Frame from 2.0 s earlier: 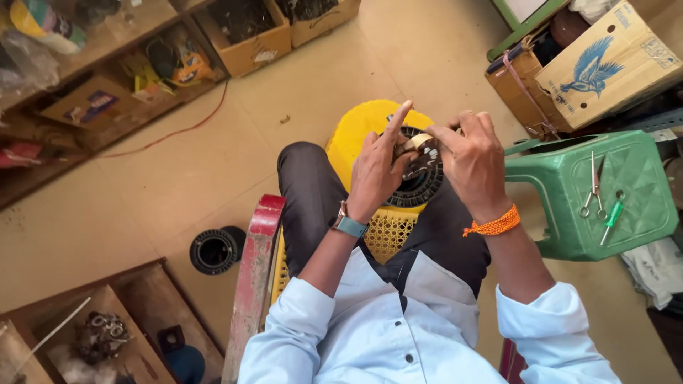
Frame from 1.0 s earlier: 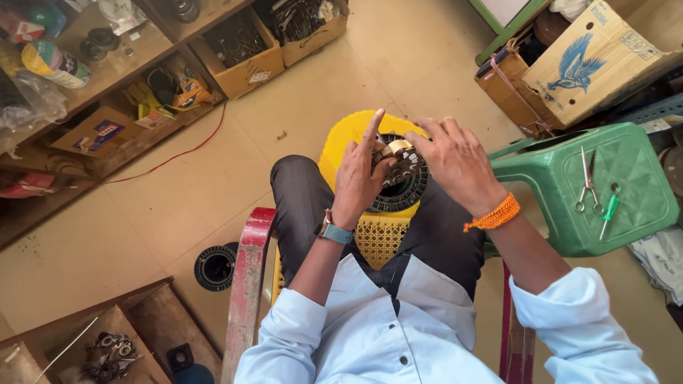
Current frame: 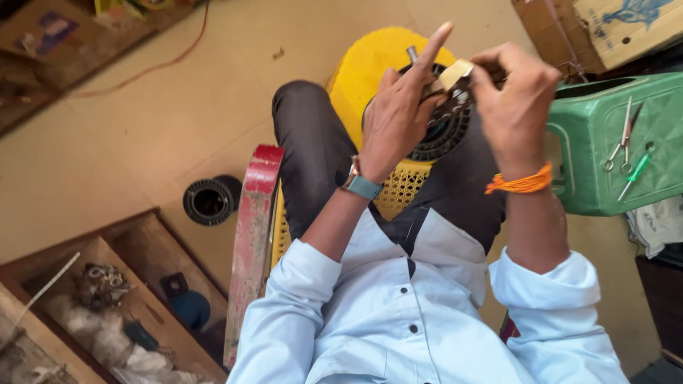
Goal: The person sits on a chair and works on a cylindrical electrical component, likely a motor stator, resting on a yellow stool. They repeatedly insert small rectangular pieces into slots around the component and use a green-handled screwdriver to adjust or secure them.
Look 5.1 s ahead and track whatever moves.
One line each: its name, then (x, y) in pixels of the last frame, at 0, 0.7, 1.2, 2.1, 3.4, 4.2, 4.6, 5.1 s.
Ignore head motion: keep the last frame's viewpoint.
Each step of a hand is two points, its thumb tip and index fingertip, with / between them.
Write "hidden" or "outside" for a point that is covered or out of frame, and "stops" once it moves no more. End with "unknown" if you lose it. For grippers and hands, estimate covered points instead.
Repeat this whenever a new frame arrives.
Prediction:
motor stator with metal shaft: (448, 96) (462, 91) (451, 99) (429, 102) (409, 110) (399, 106) (398, 107) (407, 108)
tan paper strip: (454, 74) (468, 75) (453, 80) (428, 83) hidden (397, 82) (398, 87) (408, 86)
left hand: (438, 102)/(438, 35) (453, 97)/(448, 35) (438, 103)/(436, 37) (411, 116)/(424, 76) (420, 103)/(424, 79) (406, 99)/(377, 29) (403, 120)/(369, 51) (410, 113)/(396, 77)
right hand: (477, 67)/(479, 63) (491, 82)/(492, 70) (483, 81)/(484, 66) (456, 112)/(456, 94) (421, 143)/(416, 135) (412, 140)/(411, 130) (406, 138)/(416, 125) (438, 139)/(438, 144)

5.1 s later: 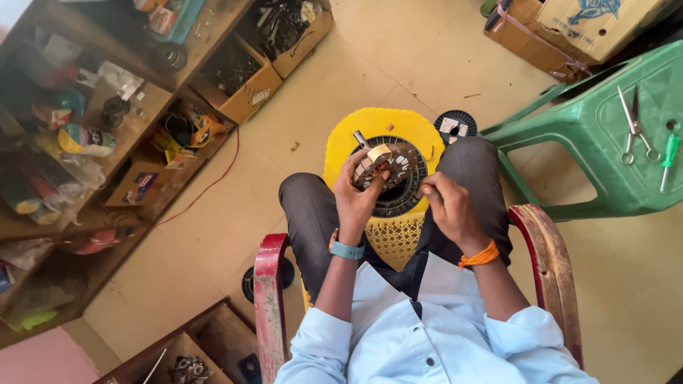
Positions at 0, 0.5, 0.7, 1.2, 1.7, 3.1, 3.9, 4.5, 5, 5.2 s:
motor stator with metal shaft: (384, 170) (386, 166) (388, 169) (389, 166) (385, 168) (388, 167) (392, 163) stops
left hand: (388, 173)/(367, 149) (391, 174)/(375, 156) (361, 173)/(357, 150) (358, 177)/(355, 170) (359, 145)/(360, 139) (389, 169)/(381, 143) (388, 170)/(385, 142) (393, 169)/(388, 140) stops
right hand: (422, 185)/(426, 188) (442, 216)/(438, 215) (415, 242)/(412, 236) (386, 232)/(383, 230) (408, 216)/(401, 217) (459, 246)/(456, 238) (407, 177)/(415, 159) (442, 170)/(438, 164) (416, 171)/(422, 154) (420, 171)/(424, 159)

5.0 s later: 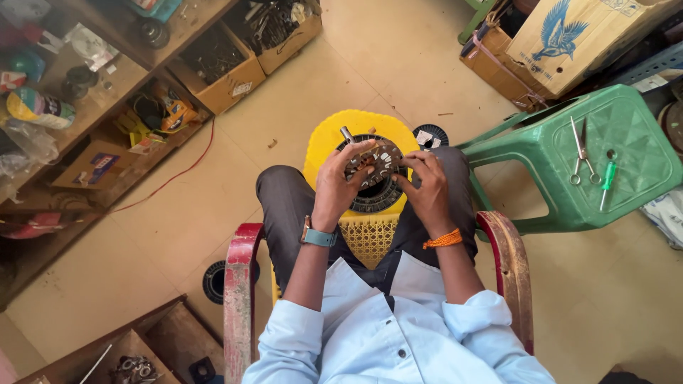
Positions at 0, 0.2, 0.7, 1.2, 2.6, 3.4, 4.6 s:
left hand: (373, 171)/(373, 141) (375, 173)/(371, 142) (379, 169)/(374, 143) (383, 168)/(381, 143) (371, 153)/(371, 150) (383, 172)/(375, 141) (387, 170)/(385, 143)
right hand: (394, 177)/(401, 161) (398, 178)/(402, 166) (422, 176)/(423, 179) (391, 130)/(397, 126) (384, 145)/(389, 141) (395, 197)/(398, 201) (377, 129)/(378, 123)

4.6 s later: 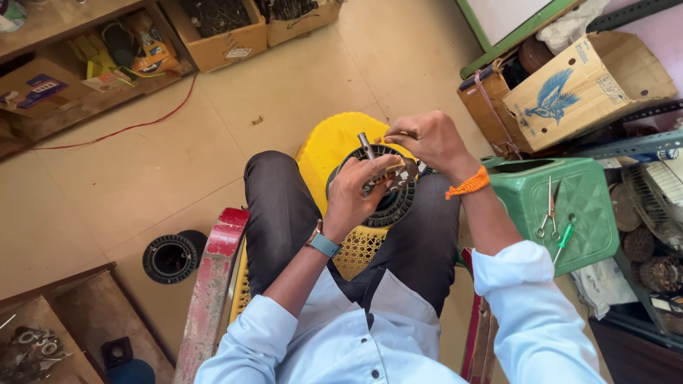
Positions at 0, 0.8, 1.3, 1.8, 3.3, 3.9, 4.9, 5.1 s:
motor stator with metal shaft: (391, 177) (375, 176) (370, 173) (373, 167) (377, 169) (372, 176) (375, 166) (374, 166)
tan paper strip: (396, 163) (387, 158) (373, 154) (371, 152) (383, 155) (384, 156) (374, 151) (373, 151)
left hand: (389, 184)/(396, 158) (371, 157)/(377, 155) (358, 151)/(363, 146) (377, 172)/(365, 149) (384, 178)/(368, 159) (372, 153)/(375, 138) (383, 168)/(368, 148) (379, 166)/(365, 150)
right hand: (387, 140)/(389, 134) (397, 171)/(401, 171) (376, 188)/(380, 194) (393, 200)/(394, 202) (373, 145)/(375, 136) (391, 158)/(395, 153) (408, 179)/(409, 180) (408, 154)/(411, 151)

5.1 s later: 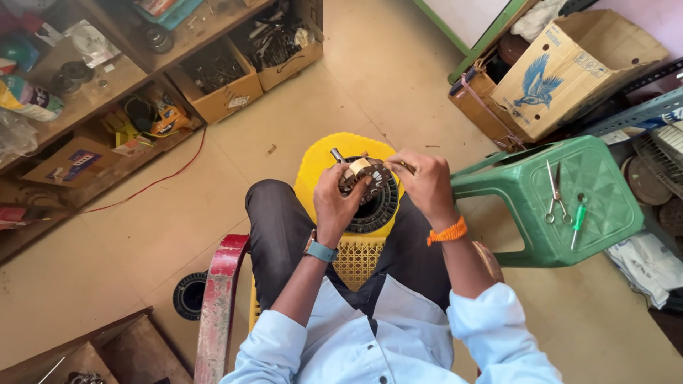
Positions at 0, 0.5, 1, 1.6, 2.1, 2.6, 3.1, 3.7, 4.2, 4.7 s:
tan paper strip: (360, 166) (365, 166) (372, 169) (375, 168) (365, 169) (361, 163) (370, 167) (376, 173) (365, 163) (356, 166)
left hand: (368, 180)/(352, 168) (373, 180)/(357, 165) (359, 174)/(357, 164) (362, 169)/(360, 161) (372, 189)/(356, 165) (368, 181)/(353, 173) (377, 185)/(360, 173) (358, 172)/(354, 162) (348, 159)/(345, 149) (351, 176)/(342, 154)
right hand: (390, 163)/(393, 160) (380, 152)/(382, 147) (365, 154)/(361, 149) (376, 176)/(379, 171) (378, 208)/(382, 210) (391, 143)/(393, 141) (371, 143)/(373, 138) (376, 170)/(376, 165) (370, 184)/(368, 184) (363, 214)/(365, 217)

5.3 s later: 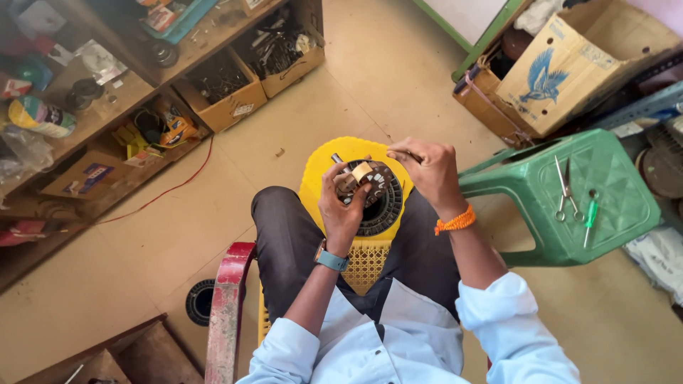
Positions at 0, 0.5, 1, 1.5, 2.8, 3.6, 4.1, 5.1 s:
motor stator with metal shaft: (362, 185) (366, 185) (373, 191) (366, 192) (373, 182) (373, 193) (368, 186) (371, 177)
tan paper strip: (362, 171) (370, 173) (379, 174) (377, 172) (371, 170) (380, 176) (368, 167) (369, 164)
left hand: (368, 186)/(344, 164) (376, 188)/(345, 167) (340, 177)/(340, 160) (358, 176)/(351, 156) (376, 188)/(358, 176) (365, 175)/(358, 157) (352, 170)/(353, 162) (373, 184)/(357, 169)
right hand: (391, 153)/(392, 150) (367, 150)/(369, 143) (362, 163)/(360, 159) (377, 186)/(379, 182) (374, 141)/(376, 137) (365, 163)/(369, 158) (376, 205)/(378, 209) (381, 154)/(380, 149)

